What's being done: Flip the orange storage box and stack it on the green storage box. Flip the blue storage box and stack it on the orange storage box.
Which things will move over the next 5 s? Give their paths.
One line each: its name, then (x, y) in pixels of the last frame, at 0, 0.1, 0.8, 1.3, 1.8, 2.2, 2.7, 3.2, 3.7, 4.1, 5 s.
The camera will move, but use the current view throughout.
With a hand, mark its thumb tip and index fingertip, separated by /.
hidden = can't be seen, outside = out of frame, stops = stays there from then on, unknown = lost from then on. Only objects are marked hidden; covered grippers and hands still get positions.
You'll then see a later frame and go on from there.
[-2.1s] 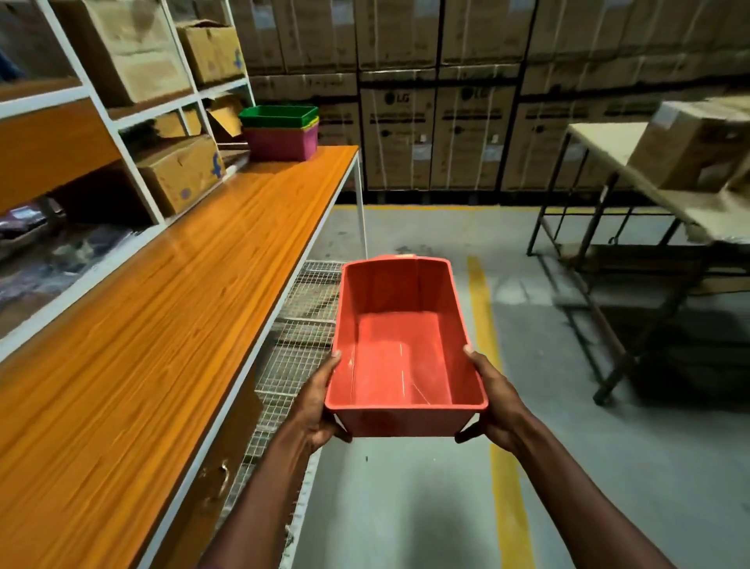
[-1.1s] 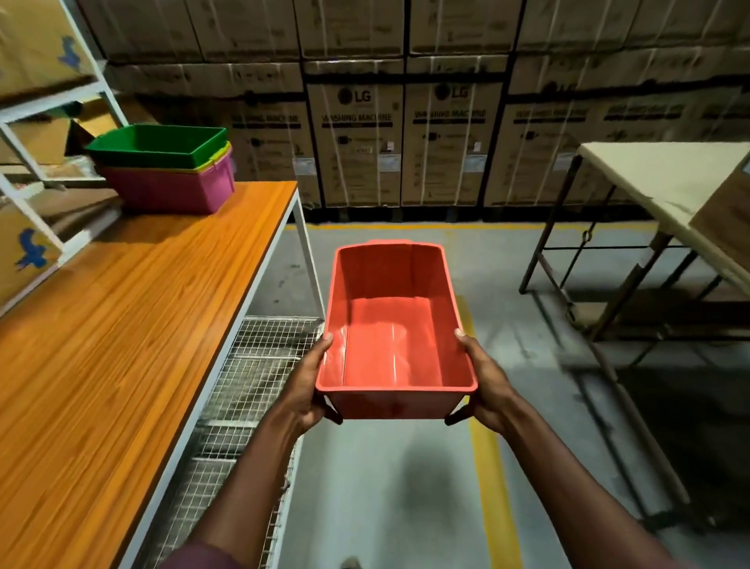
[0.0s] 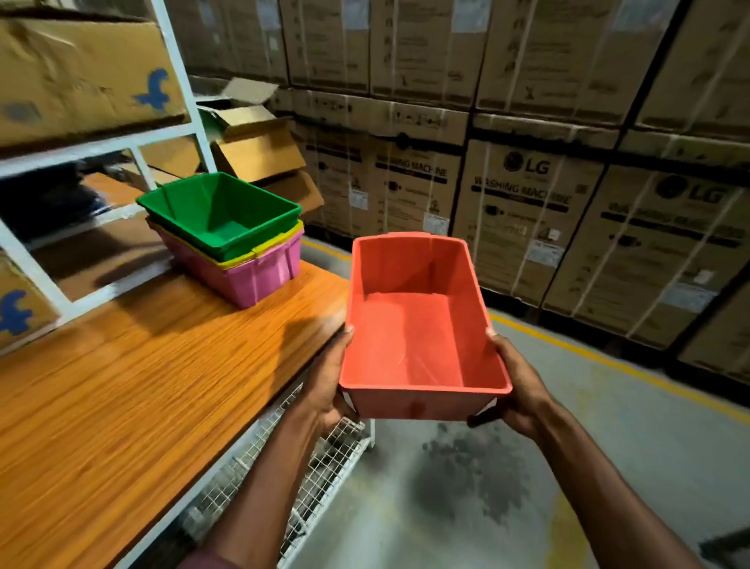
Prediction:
orange plastic storage box: (420, 325) (413, 297) (317, 152) (248, 139) (235, 146) (232, 160) (232, 178) (233, 194) (231, 204) (235, 197) hidden
left hand: (356, 332)/(378, 343) (352, 308)/(373, 316) (253, 136)/(276, 160) (185, 124)/(194, 154) (179, 130)/(196, 150) (173, 153)/(189, 170) (177, 173)/(196, 184) (188, 199)/(206, 209) (192, 220)/(179, 227) (198, 223)/(179, 234) outside
right hand: (489, 333)/(466, 349) (482, 299)/(460, 318) (373, 130)/(354, 158) (290, 110)/(277, 142) (269, 116)/(259, 147) (268, 135)/(277, 159) (265, 154)/(272, 171) (266, 174)/(270, 191) (268, 190)/(265, 193) (284, 174)/(289, 174) outside

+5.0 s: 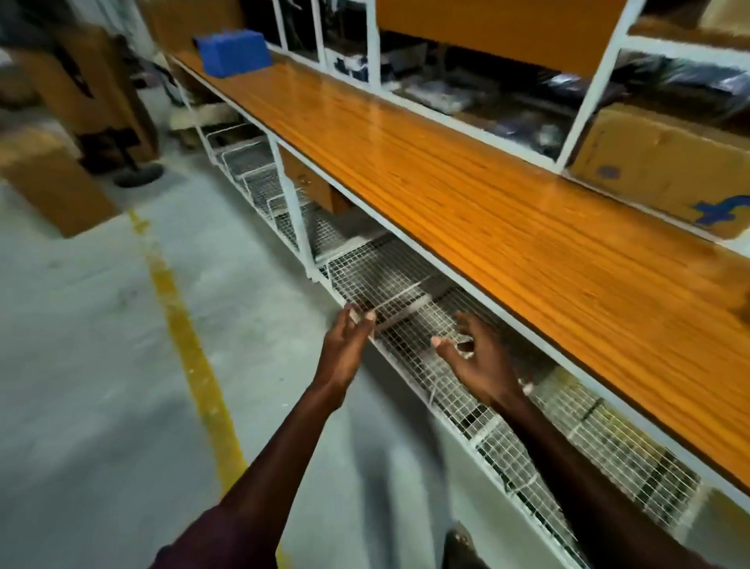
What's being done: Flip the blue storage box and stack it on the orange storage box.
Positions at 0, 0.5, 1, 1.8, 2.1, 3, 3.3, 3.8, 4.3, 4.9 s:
blue plastic storage box: (233, 53) (233, 53) (233, 53) (233, 53) (233, 53) (229, 57) (233, 58) (229, 46) (226, 45) (220, 42)
left hand: (375, 313)/(355, 301) (257, 271)/(238, 269) (187, 208)/(173, 211) (151, 107)/(143, 107) (146, 80)/(141, 81) (196, 42)/(197, 38) (202, 42)/(209, 37) (201, 44)/(209, 46) (194, 26)/(207, 31) (194, 8)/(209, 3)
right hand: (436, 339)/(457, 308) (294, 267)/(313, 253) (209, 191)/(233, 190) (165, 103)/(188, 100) (158, 78)/(182, 77) (202, 56)/(230, 58) (202, 53)/(225, 51) (192, 35)/(203, 12) (194, 47)/(202, 26) (218, 51)/(221, 60)

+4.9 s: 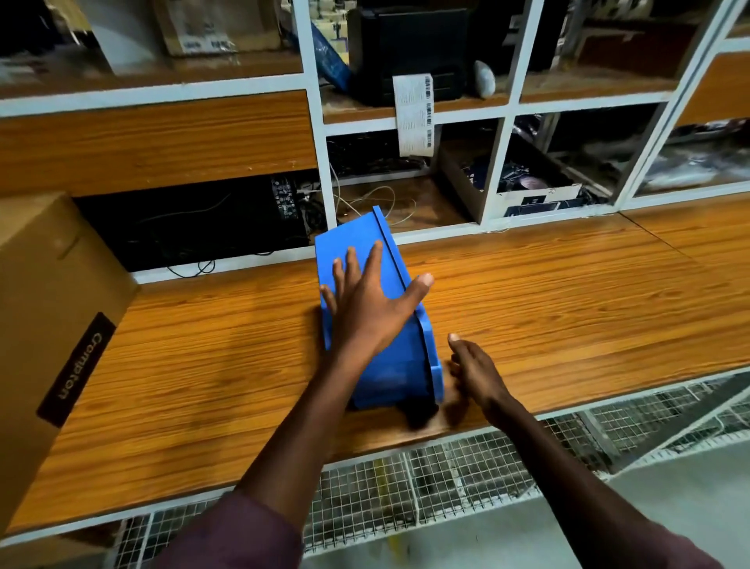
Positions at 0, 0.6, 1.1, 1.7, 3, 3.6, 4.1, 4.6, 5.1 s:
blue plastic storage box: (377, 314) (365, 313) (382, 332) (450, 340) outside outside outside outside outside
left hand: (428, 276)/(377, 239) (360, 292)/(333, 259) (333, 337)/(333, 311) (392, 332)/(400, 318) outside outside outside outside outside
right hand: (449, 334)/(443, 347) (423, 328)/(401, 346) (448, 312)/(419, 336) (524, 343)/(494, 366) outside outside outside outside outside

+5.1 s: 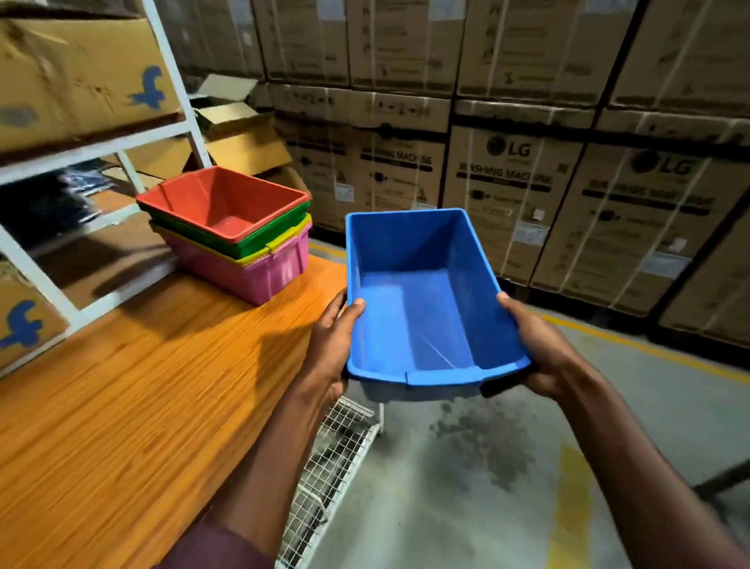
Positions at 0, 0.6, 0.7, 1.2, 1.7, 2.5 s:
blue plastic storage box: (427, 303) (348, 152) (332, 133) (263, 125) (231, 151) (235, 187)
left hand: (364, 307)/(368, 292) (292, 147)/(292, 140) (274, 127)/(276, 124) (201, 104)/(212, 116) (172, 135)/(181, 147) (194, 196)/(191, 196)
right hand: (496, 297)/(476, 320) (399, 130)/(385, 149) (380, 114)/(367, 130) (295, 97)/(292, 113) (259, 121)/(256, 144) (264, 163)/(268, 174)

